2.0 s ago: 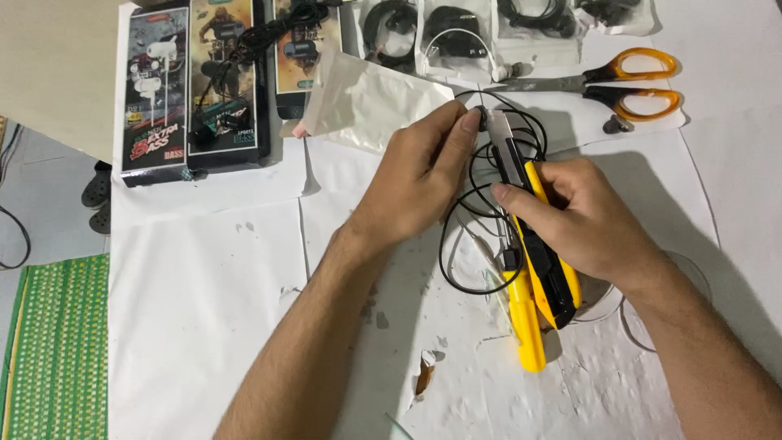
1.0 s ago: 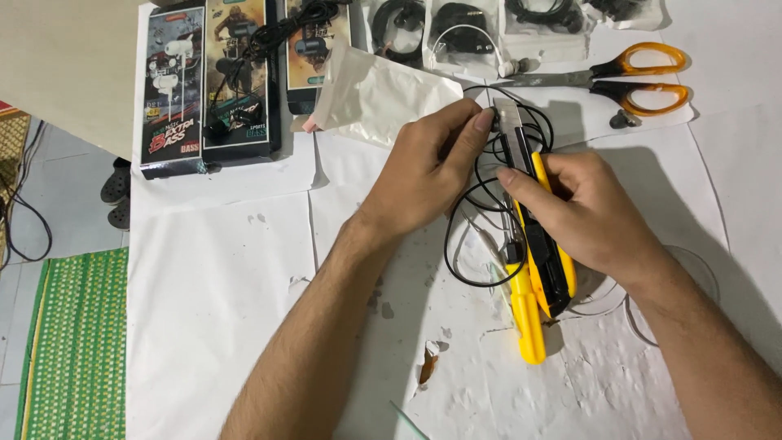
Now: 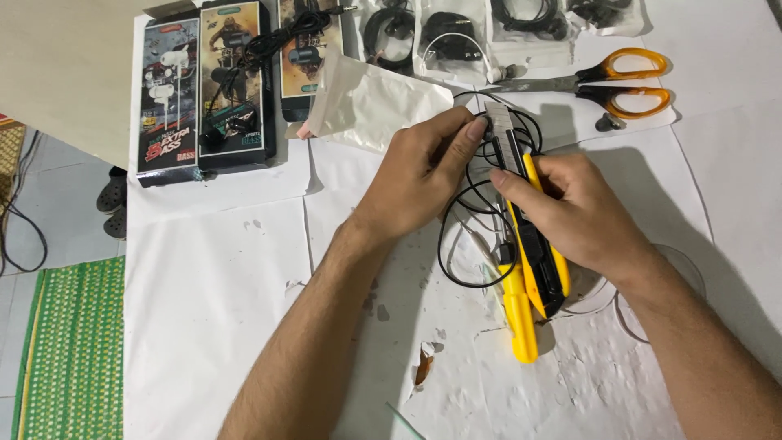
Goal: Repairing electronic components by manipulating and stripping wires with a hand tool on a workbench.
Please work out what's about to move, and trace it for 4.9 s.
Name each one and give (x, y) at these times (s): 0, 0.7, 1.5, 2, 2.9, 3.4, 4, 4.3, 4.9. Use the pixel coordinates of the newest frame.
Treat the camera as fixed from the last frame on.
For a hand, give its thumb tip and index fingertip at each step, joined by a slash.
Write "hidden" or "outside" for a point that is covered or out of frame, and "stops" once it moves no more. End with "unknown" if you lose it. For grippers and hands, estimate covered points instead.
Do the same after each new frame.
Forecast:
left hand: (481, 126)/(461, 161) (471, 116)/(457, 155) (478, 119)/(464, 161) (480, 117)/(466, 161) (476, 117)/(458, 159) (483, 128)/(465, 163) (469, 109)/(475, 146) (470, 113)/(476, 141) (463, 125)/(448, 159)
right hand: (491, 175)/(540, 206) (491, 179)/(541, 211) (490, 180)/(540, 212) (488, 181)/(537, 215) (490, 185)/(547, 214) (490, 178)/(542, 211) (488, 180)/(529, 211) stops

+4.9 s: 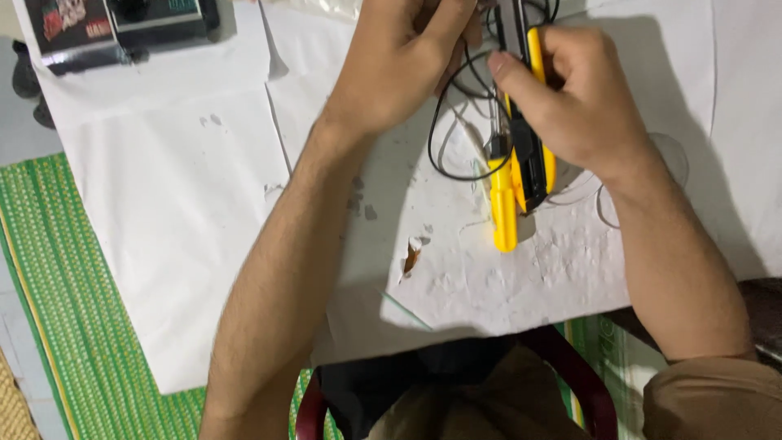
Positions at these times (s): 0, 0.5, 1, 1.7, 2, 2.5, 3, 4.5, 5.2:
yellow and black utility knife: (523, 108) (522, 101) (526, 89) (518, 104) (522, 106) (525, 108) (522, 111) stops
black wired earphones: (474, 71) (480, 53) (478, 36) (482, 47) stops
left hand: outside/(446, 29) outside/(460, 24) outside outside outside outside/(486, 4) outside/(478, 7) outside/(480, 7) outside/(484, 5)
right hand: (491, 62)/(528, 97) (488, 60)/(519, 91) (493, 51)/(509, 87) (488, 59)/(511, 98) (492, 58)/(513, 100) (492, 56)/(521, 102) (495, 58)/(511, 102) (500, 64)/(528, 108) (495, 63)/(527, 109)

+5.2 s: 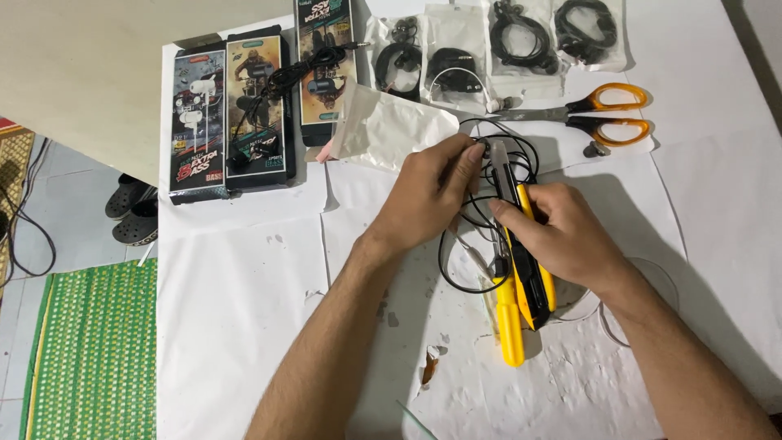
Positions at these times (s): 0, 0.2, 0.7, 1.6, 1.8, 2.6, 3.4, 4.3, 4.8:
left hand: (472, 144)/(480, 168) (481, 151)/(482, 178) (474, 151)/(481, 172) (469, 149)/(478, 176) (472, 153)/(482, 184) (475, 149)/(481, 181) (484, 157)/(483, 181) (465, 139)/(477, 177) (466, 144)/(474, 176)

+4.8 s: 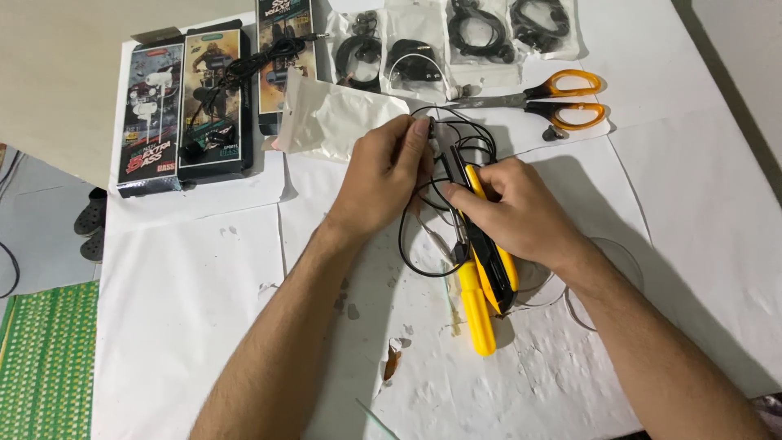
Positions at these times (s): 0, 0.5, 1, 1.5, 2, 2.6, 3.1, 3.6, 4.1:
left hand: (420, 120)/(431, 156) (411, 111)/(426, 153) (418, 119)/(433, 161) (430, 128)/(440, 170) (431, 128)/(436, 167) (434, 127)/(437, 160) (424, 121)/(431, 151) (436, 132)/(437, 161) (430, 126)/(434, 161)

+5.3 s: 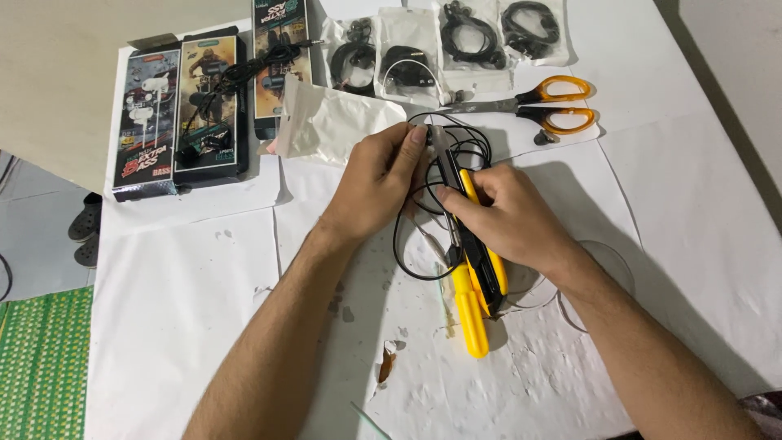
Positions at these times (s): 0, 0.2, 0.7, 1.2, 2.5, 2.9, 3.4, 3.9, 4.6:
left hand: (416, 127)/(426, 166) (419, 127)/(429, 164) (416, 126)/(424, 162) (411, 124)/(424, 164) (431, 138)/(432, 170) (412, 129)/(424, 157) (418, 131)/(430, 158) (430, 139)/(432, 162) (417, 130)/(427, 164)

